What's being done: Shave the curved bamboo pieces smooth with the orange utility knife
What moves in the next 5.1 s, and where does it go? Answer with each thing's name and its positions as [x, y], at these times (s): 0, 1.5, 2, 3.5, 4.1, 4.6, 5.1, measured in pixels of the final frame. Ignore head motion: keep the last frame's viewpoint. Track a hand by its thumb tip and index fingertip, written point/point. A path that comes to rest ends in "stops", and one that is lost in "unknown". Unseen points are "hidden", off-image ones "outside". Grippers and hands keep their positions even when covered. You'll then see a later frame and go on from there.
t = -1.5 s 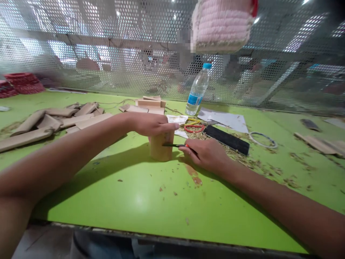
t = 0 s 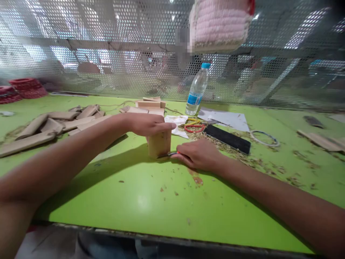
curved bamboo piece: [159, 144] [158, 143] [158, 144] [158, 140] [164, 149] [172, 159] [173, 142]
orange utility knife: [177, 153] [179, 150] [177, 151] [191, 138] [191, 134] [195, 126] [199, 126]
left hand: [179, 130]/[155, 132] [176, 127]/[158, 138] [176, 128]/[156, 139] [145, 103]/[163, 121] [172, 143]/[163, 135] [180, 163]/[186, 160] [183, 144]/[186, 139]
right hand: [174, 156]/[183, 156] [175, 153]/[183, 154] [174, 153]/[183, 156] [186, 142]/[187, 147] [186, 138]/[182, 137] [194, 131]/[189, 131] [196, 129]/[196, 126]

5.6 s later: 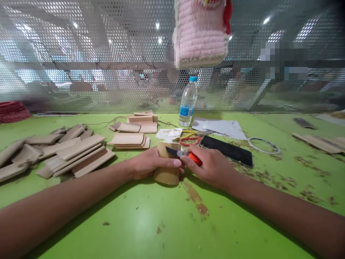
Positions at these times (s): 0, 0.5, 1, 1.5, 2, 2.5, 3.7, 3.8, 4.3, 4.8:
left hand: [183, 164]/[184, 161] [185, 165]/[184, 163] [184, 165]/[184, 162] [184, 162]/[182, 162] [185, 163]/[181, 164] [182, 164]/[180, 164] [185, 161]/[181, 166] [185, 159]/[181, 165] [182, 154]/[178, 162] [183, 152]/[178, 163]
right hand: [182, 159]/[192, 162] [180, 161]/[193, 165] [179, 163]/[191, 166] [181, 155]/[195, 163] [178, 160]/[194, 167] [177, 161]/[193, 166] [178, 158]/[194, 163] [178, 157]/[193, 163] [180, 151]/[197, 160] [178, 152]/[195, 161]

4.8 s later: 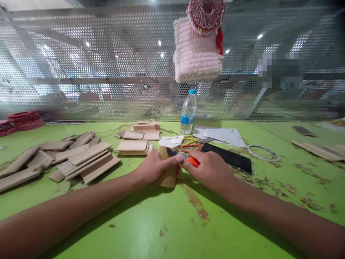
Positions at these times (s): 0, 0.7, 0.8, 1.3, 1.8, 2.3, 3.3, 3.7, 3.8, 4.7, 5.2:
curved bamboo piece: [167, 168] [167, 170] [168, 170] [165, 168] [166, 169] [166, 172] [165, 171] [166, 170] [165, 171] [170, 170] [155, 246]
orange utility knife: [187, 158] [188, 152] [191, 147] [187, 157] [186, 158] [186, 160] [185, 159] [190, 152] [189, 158] [190, 152] [197, 188]
left hand: [183, 158]/[179, 168] [185, 161]/[179, 169] [185, 159]/[179, 167] [184, 159]/[180, 169] [184, 162]/[179, 169] [184, 164]/[180, 171] [182, 161]/[178, 169] [184, 160]/[179, 167] [183, 163]/[180, 169] [186, 165]/[181, 168] [157, 215]/[155, 203]
right hand: [179, 158]/[195, 167] [180, 154]/[197, 163] [183, 150]/[200, 161] [181, 157]/[196, 164] [179, 159]/[193, 166] [179, 163]/[194, 169] [179, 161]/[193, 167] [183, 153]/[197, 163] [183, 158]/[197, 166] [184, 152]/[192, 161] [194, 195]/[187, 183]

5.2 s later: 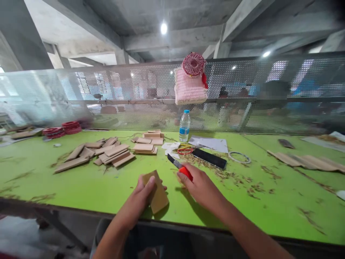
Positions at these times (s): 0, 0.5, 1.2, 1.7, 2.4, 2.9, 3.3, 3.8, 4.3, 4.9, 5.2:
curved bamboo piece: [156, 191] [157, 198] [160, 199] [161, 198] [161, 196] [156, 189] [156, 188] [157, 172] [158, 175] stops
orange utility knife: [182, 168] [172, 182] [172, 185] [175, 184] [173, 186] [178, 182] [177, 180] [177, 158] [174, 171] [173, 174] [174, 169]
left hand: [158, 174]/[157, 175] [152, 179]/[158, 178] [161, 186]/[160, 178] [158, 182]/[159, 177] [171, 199]/[154, 168] [161, 187]/[161, 177] [159, 181]/[161, 176] [147, 160]/[162, 163] [166, 173]/[168, 173] [168, 176]/[168, 176] [168, 173]/[168, 175]
right hand: [179, 170]/[177, 167] [170, 188]/[170, 180] [169, 191]/[170, 188] [171, 190]/[172, 183] [170, 192]/[171, 188] [173, 187]/[176, 183] [173, 186]/[176, 184] [174, 162]/[184, 169] [168, 172]/[179, 180] [167, 177]/[179, 183] [170, 169]/[181, 178]

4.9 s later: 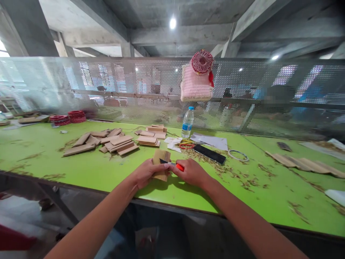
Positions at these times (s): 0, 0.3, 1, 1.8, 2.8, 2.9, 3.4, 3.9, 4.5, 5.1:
orange utility knife: [175, 165] [176, 160] [174, 164] [174, 165] [179, 157] [178, 161] [174, 164] [176, 161] [179, 159] [175, 166]
left hand: [171, 165]/[171, 166] [171, 163]/[170, 165] [171, 164]/[171, 166] [172, 166]/[172, 168] [172, 163]/[171, 167] [172, 163]/[170, 167] [171, 163]/[171, 168] [171, 163]/[169, 167] [169, 161]/[169, 166] [158, 155]/[164, 163]
right hand: [170, 167]/[180, 174] [172, 160]/[182, 169] [169, 166]/[180, 174] [170, 167]/[181, 172] [172, 159]/[182, 169] [173, 158]/[182, 168] [169, 164]/[179, 173] [171, 161]/[181, 170] [175, 157]/[183, 167] [171, 166]/[182, 173]

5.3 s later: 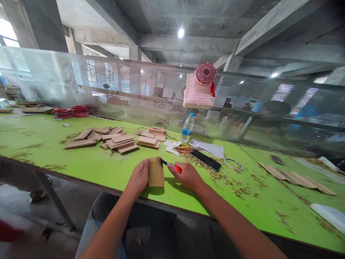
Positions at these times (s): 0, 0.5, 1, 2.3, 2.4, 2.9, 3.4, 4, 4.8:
curved bamboo piece: [156, 173] [153, 176] stops
orange utility knife: [173, 167] [168, 176] [177, 167] [166, 176] [166, 178] [167, 172] [174, 164] [165, 178] [167, 175]
left hand: [154, 158]/[157, 165] [149, 159]/[148, 174] stops
right hand: [169, 167]/[179, 176] [162, 178]/[173, 182] [170, 164]/[179, 175] [161, 178]/[172, 183] [162, 175]/[174, 181] [164, 175]/[170, 176] [169, 167]/[177, 172] [161, 178]/[171, 183] [168, 173]/[172, 182]

